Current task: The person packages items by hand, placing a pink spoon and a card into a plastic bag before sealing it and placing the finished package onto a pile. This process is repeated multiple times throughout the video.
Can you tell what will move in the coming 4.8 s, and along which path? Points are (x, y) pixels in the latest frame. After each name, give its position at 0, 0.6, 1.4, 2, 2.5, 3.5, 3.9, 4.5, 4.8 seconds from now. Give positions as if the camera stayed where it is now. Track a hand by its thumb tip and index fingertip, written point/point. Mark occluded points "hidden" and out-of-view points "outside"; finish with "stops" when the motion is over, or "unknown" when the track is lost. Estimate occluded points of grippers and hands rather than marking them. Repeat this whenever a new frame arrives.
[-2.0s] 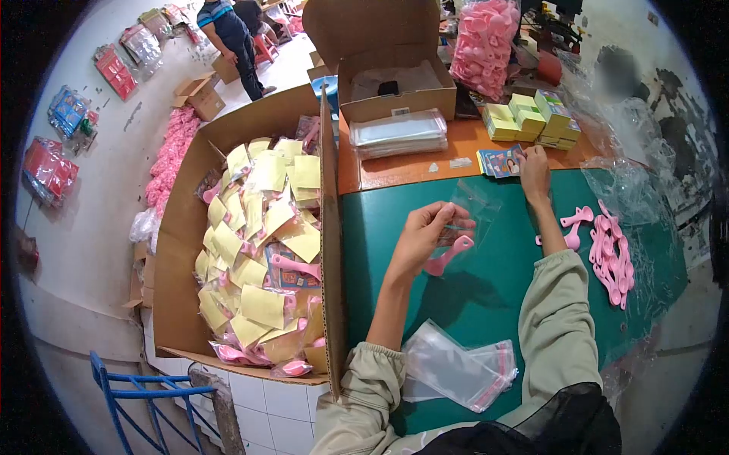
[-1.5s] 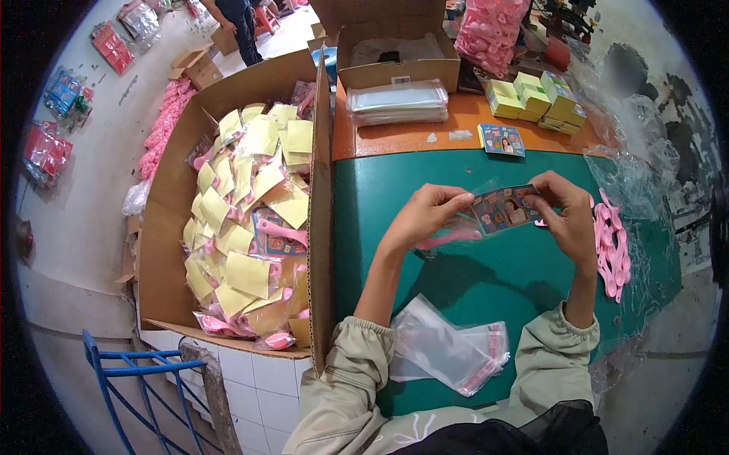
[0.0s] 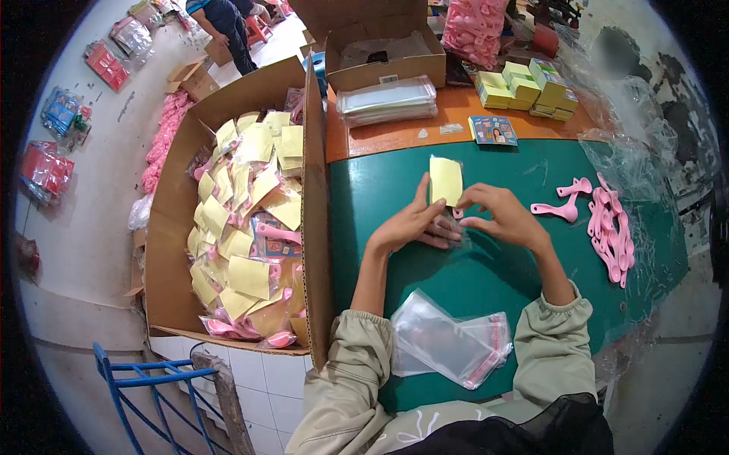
clear plastic bag: (447, 199) (443, 193) (446, 204) (446, 202) (444, 191) (410, 171) (396, 167) stops
pink plastic spoon: (457, 212) (457, 216) (456, 223) (457, 210) (457, 212) (429, 189) (416, 184) stops
printed card with yellow back: (445, 182) (443, 184) (445, 191) (445, 183) (442, 187) (409, 167) (394, 163) stops
clear plastic bag: hidden hidden hidden hidden hidden (447, 340) (445, 340) (482, 274) (480, 218)
pink plastic spoon: (556, 210) (556, 210) (556, 210) (556, 210) (556, 210) (556, 210) (546, 206) (559, 207) (552, 195)
left hand: (443, 201)/(427, 180) (431, 219)/(424, 194) (432, 220)/(442, 222) (428, 218)/(435, 209) (435, 218)/(431, 218) (421, 202)/(413, 174) (469, 334)/(485, 311) (481, 263)/(481, 257) (485, 199)/(481, 190)
right hand: (465, 224)/(465, 209) (443, 248)/(447, 236) (644, 229)/(647, 224) (462, 219)/(465, 210) (463, 207)/(465, 211) (508, 195)/(504, 173) (547, 207)/(543, 199) (556, 175)/(550, 170) (575, 165)/(572, 153)

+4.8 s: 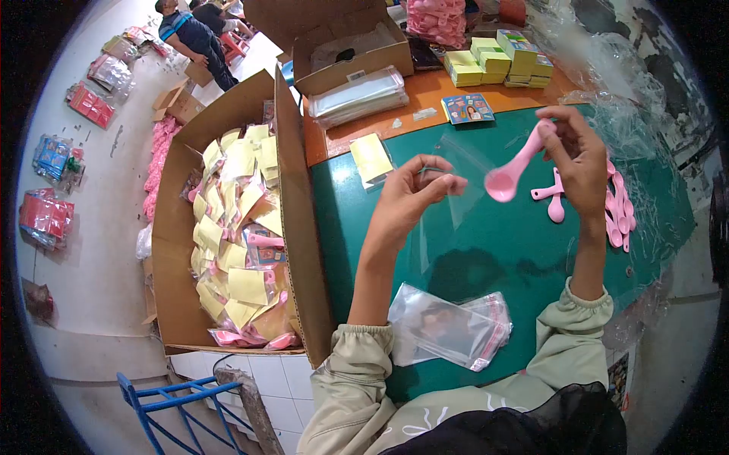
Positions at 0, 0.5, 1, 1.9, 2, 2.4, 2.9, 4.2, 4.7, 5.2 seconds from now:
clear plastic bag: (450, 199) (459, 209) (466, 201) (429, 186) (430, 189) (428, 207) (449, 234) (420, 163) stops
pink plastic spoon: (517, 164) (493, 162) (473, 180) (403, 217) (403, 220) (409, 226) (443, 235) hidden hidden hidden
printed card with yellow back: (468, 108) (468, 108) (468, 108) (477, 107) (476, 109) (473, 171) (466, 221) (422, 152) stops
left hand: (451, 179)/(448, 170) (464, 188)/(457, 167) (451, 179)/(465, 191) (417, 165)/(435, 172) (420, 167)/(437, 174) (432, 179)/(443, 186) (459, 208)/(450, 175) (401, 191)/(391, 192) (408, 208)/(401, 202) (399, 190)/(401, 190)
right hand: (543, 128)/(539, 117) (529, 134)/(532, 118) (505, 148)/(512, 141) (498, 101)/(501, 94) (499, 105)/(499, 99) (503, 154)/(499, 148) (473, 216)/(470, 203) (430, 206)/(428, 190) (432, 195)/(434, 179) (423, 213)/(424, 200)

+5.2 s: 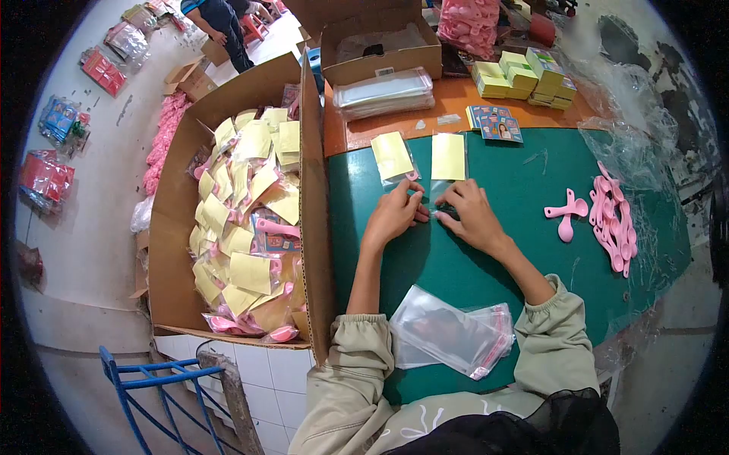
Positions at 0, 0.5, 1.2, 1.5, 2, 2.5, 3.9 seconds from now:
clear plastic bag: (449, 171) (446, 175) (450, 192) (454, 192) (463, 181) (459, 181) (401, 157)
pink plastic spoon: hidden hidden (458, 207) (467, 204) (473, 207) (473, 206) (415, 174)
printed card with yellow back: (449, 157) (446, 165) (448, 178) (452, 177) (463, 176) (458, 179) (399, 153)
left hand: (420, 192)/(421, 192) (425, 193)/(424, 187) (439, 209)/(446, 204) (442, 206)/(451, 207) (447, 212)/(447, 203) (449, 208)/(444, 205) (474, 322)/(474, 307)
right hand: (441, 217)/(443, 204) (441, 224)/(444, 216) (639, 196)/(637, 193) (588, 210)/(594, 180) (477, 211)/(480, 204) (479, 199)/(479, 201) (554, 191)/(559, 185)

